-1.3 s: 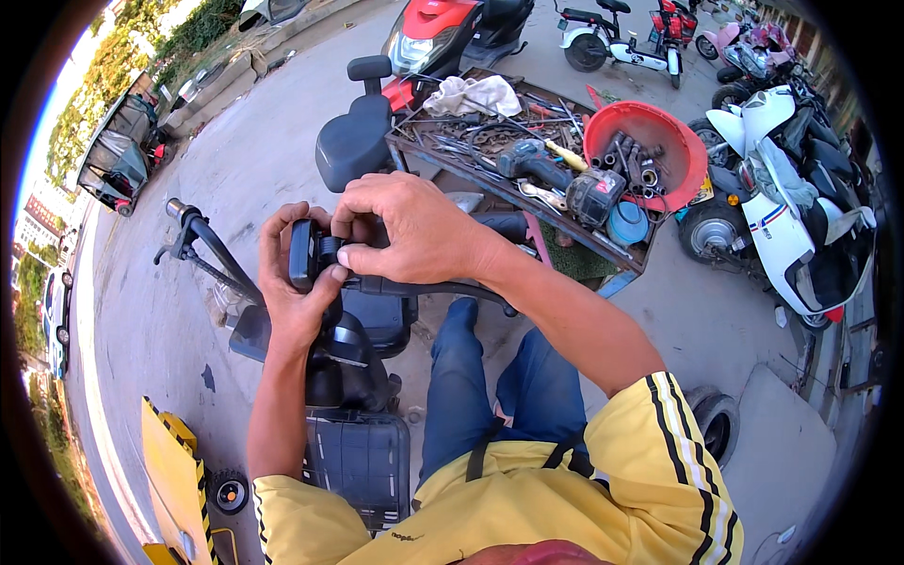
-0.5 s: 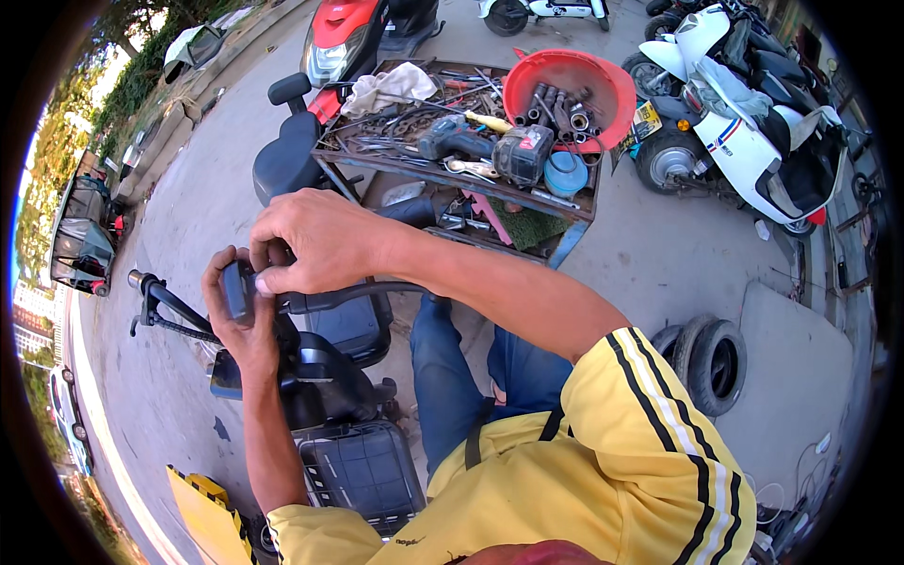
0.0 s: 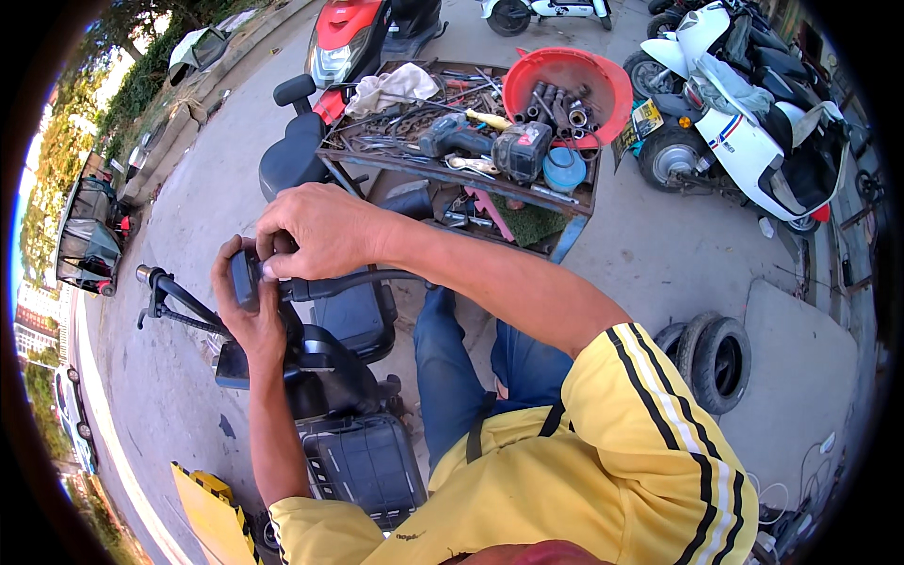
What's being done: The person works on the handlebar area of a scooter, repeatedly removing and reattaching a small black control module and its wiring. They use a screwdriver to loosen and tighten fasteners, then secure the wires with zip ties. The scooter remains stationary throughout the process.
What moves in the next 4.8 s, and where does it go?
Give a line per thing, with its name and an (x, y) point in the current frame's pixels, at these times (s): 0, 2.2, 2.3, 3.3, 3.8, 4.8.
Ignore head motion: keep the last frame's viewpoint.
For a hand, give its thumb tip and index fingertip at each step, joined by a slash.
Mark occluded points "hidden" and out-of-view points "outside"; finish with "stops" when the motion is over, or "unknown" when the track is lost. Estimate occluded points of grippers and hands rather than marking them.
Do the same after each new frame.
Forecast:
small black control module with red wires: (246, 278) (254, 261) (256, 258) (272, 223) (275, 216) (268, 221)
left hand: (266, 268)/(237, 240) (266, 290)/(246, 225) (266, 289)/(248, 224) (264, 248)/(259, 217) (258, 240)/(259, 218) (248, 242)/(257, 219)
right hand: (280, 272)/(280, 258) (291, 259)/(290, 247) (292, 260)/(290, 248) (292, 224)/(299, 220) (294, 219)/(292, 221) (289, 226)/(285, 226)

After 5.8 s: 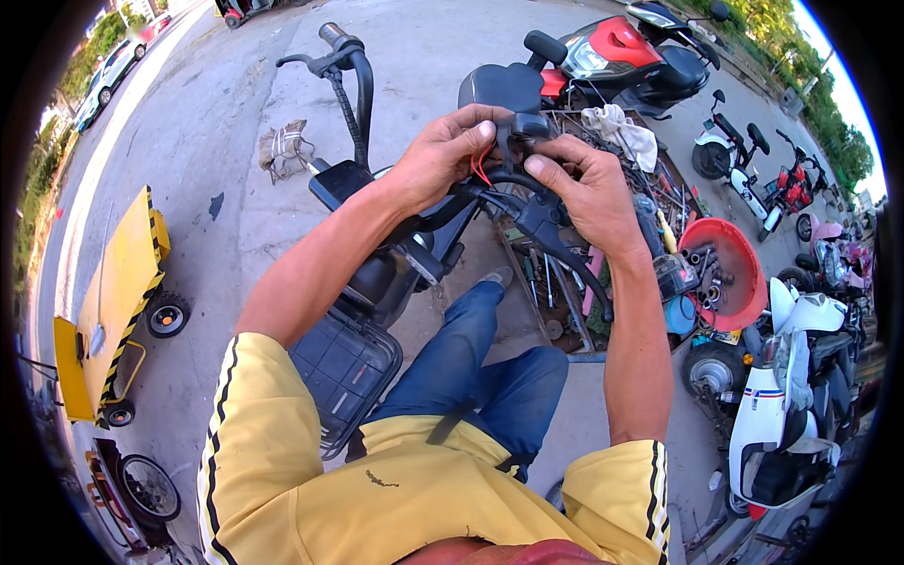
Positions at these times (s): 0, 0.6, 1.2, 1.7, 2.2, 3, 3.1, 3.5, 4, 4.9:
left hand: (492, 125)/(512, 121) (490, 128)/(510, 124) (495, 125)/(515, 132) (495, 131)/(508, 122) (510, 165)/(511, 113) (501, 136)/(511, 125) (501, 136)/(512, 126) (498, 133)/(509, 126) (494, 130)/(509, 127) (487, 136)/(505, 123)

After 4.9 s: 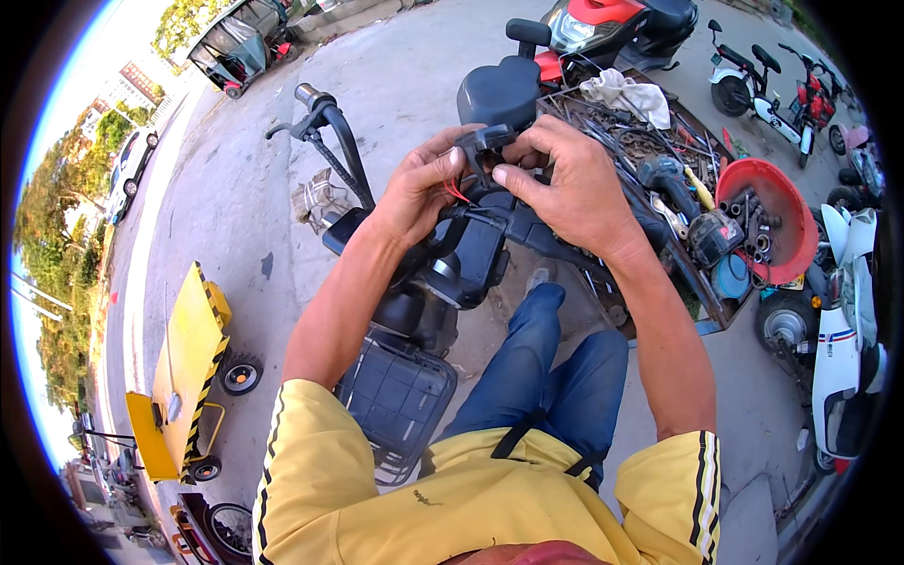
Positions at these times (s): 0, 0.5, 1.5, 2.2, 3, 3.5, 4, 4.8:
small black control module with red wires: (484, 143) (487, 143) (494, 142) (498, 144) (505, 145) stops
left hand: (460, 153)/(482, 131) (467, 152)/(481, 129) (472, 154)/(485, 125) (477, 154)/(488, 129) (487, 154)/(494, 134) stops
right hand: (504, 175)/(516, 161) (514, 171)/(513, 155) (523, 166)/(519, 153) (523, 166)/(518, 159) (529, 164)/(520, 158) (534, 162)/(529, 161) (533, 157)/(524, 150) (534, 165)/(526, 159)

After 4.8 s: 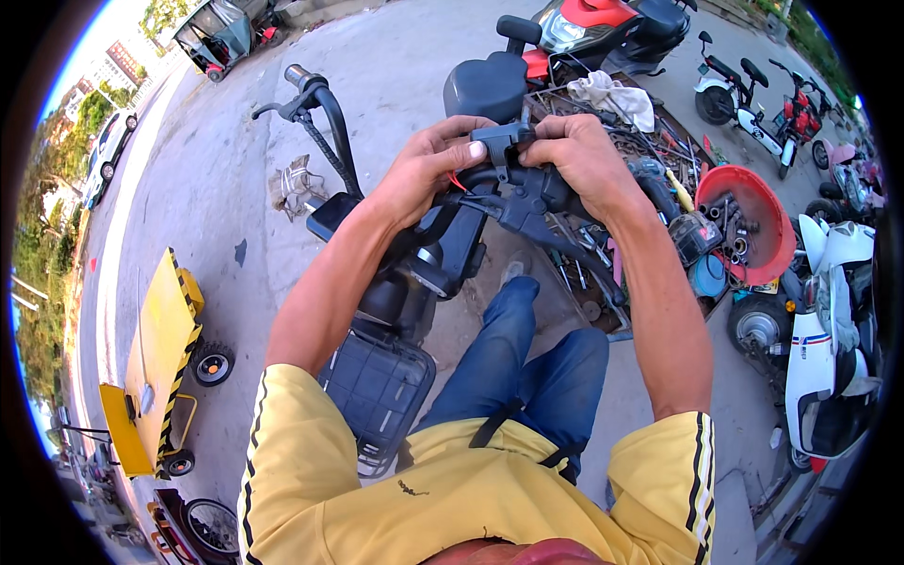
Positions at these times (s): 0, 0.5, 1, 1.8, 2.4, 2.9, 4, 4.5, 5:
small black control module with red wires: (500, 140) (498, 139) (478, 129) (485, 134) (488, 133) (491, 134) (495, 134) stops
left hand: (485, 147)/(494, 127) (481, 146)/(490, 126) (460, 140)/(474, 117) (459, 129)/(478, 113) (470, 142)/(488, 114) (476, 151)/(490, 115) (470, 154)/(488, 117) (479, 160)/(487, 119) (480, 162)/(488, 118)
right hand: (526, 157)/(517, 151) (544, 127)/(536, 118) (575, 423)/(595, 397) (564, 133)/(577, 151) (515, 153)/(502, 118) (514, 155)/(504, 118) (513, 154)/(501, 119) (519, 148)/(505, 116) (520, 151)/(505, 119)

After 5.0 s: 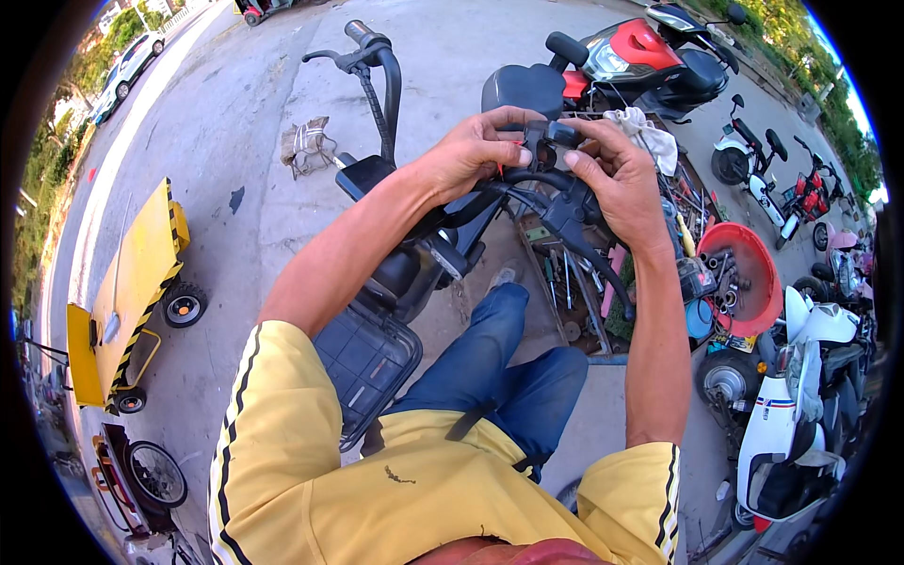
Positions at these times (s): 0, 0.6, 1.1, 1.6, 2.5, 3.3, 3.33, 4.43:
left hand: (531, 162)/(542, 124) (532, 161)/(539, 119) (531, 163)/(539, 113) (533, 162)/(541, 112) (531, 159)/(540, 117) (519, 143)/(539, 129) (519, 144)/(537, 130) (529, 148)/(538, 127)
right hand: (568, 161)/(562, 129) (568, 164)/(563, 128) (567, 164)/(563, 128) (569, 165)/(565, 127) (566, 165)/(564, 128) (561, 164)/(561, 131) (559, 161)/(561, 131) (561, 160)/(574, 109)

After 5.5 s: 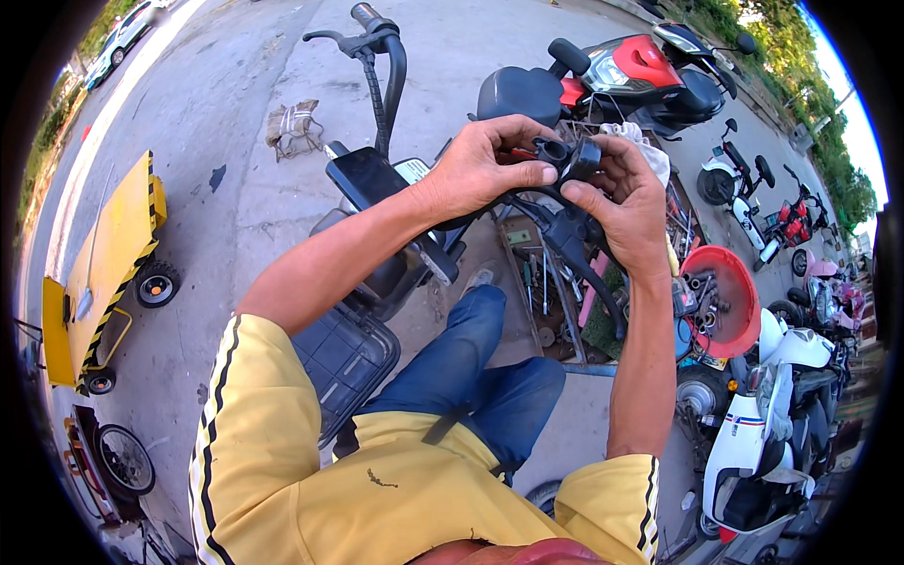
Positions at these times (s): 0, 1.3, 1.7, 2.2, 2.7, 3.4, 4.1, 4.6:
small black control module with red wires: (573, 160) (580, 155) (575, 155) (577, 154) (582, 150) (563, 146) (549, 143) (554, 153)
left hand: (550, 175)/(556, 145) (542, 176)/(557, 154) (540, 181)/(548, 160) (539, 177)/(548, 155) (542, 175)/(551, 137) (544, 176)/(548, 158) (533, 179)/(529, 164) (534, 173)/(532, 158)
right hand: (565, 188)/(586, 144) (573, 183)/(589, 134) (571, 184)/(586, 137) (573, 180)/(587, 135) (580, 174)/(589, 133) (574, 173)/(585, 126) (631, 209)/(626, 186) (634, 503)/(651, 533)

